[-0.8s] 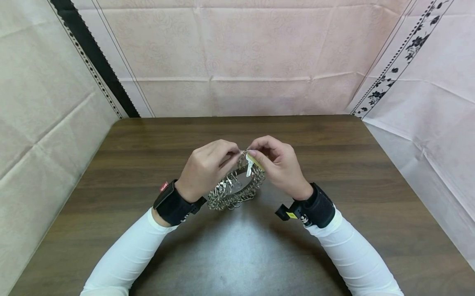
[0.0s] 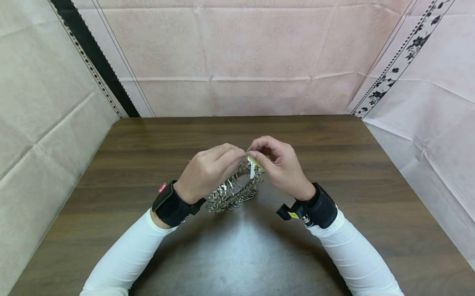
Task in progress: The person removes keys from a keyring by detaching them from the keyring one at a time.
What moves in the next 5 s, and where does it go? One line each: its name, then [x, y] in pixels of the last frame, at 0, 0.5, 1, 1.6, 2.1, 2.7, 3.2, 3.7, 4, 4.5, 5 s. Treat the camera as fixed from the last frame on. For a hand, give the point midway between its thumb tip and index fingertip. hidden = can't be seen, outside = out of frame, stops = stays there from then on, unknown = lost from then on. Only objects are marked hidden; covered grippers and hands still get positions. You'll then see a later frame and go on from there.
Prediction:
large metal keyring with many clips: [235, 187] [235, 188] [234, 189] [236, 191] [237, 191] [240, 189] [241, 190] [240, 191] [240, 192] [241, 192] [240, 196]
yellow key tag: [257, 163] [256, 163] [249, 167] hidden hidden hidden [237, 165] [236, 164] [237, 168] [236, 167] [240, 166]
right hand: [249, 154] [247, 152] [249, 155] [244, 162] [245, 159] [247, 156] [247, 156] [248, 154] [247, 155] [246, 157] [244, 163]

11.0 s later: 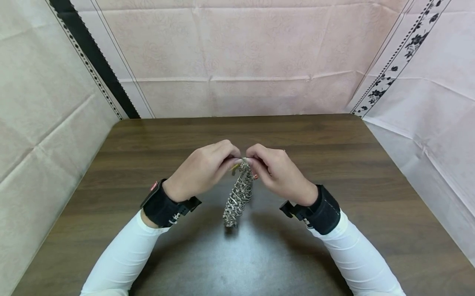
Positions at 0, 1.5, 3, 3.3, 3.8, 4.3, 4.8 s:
large metal keyring with many clips: [238, 197] [240, 189] [239, 186] [240, 186] [242, 184] stops
yellow key tag: [235, 169] [231, 163] hidden [224, 171] [222, 168] [222, 168] hidden
left hand: [237, 161] [231, 152] [226, 164] [224, 167] [227, 159] [234, 181] [227, 178]
right hand: [245, 162] [252, 153] [249, 156] stops

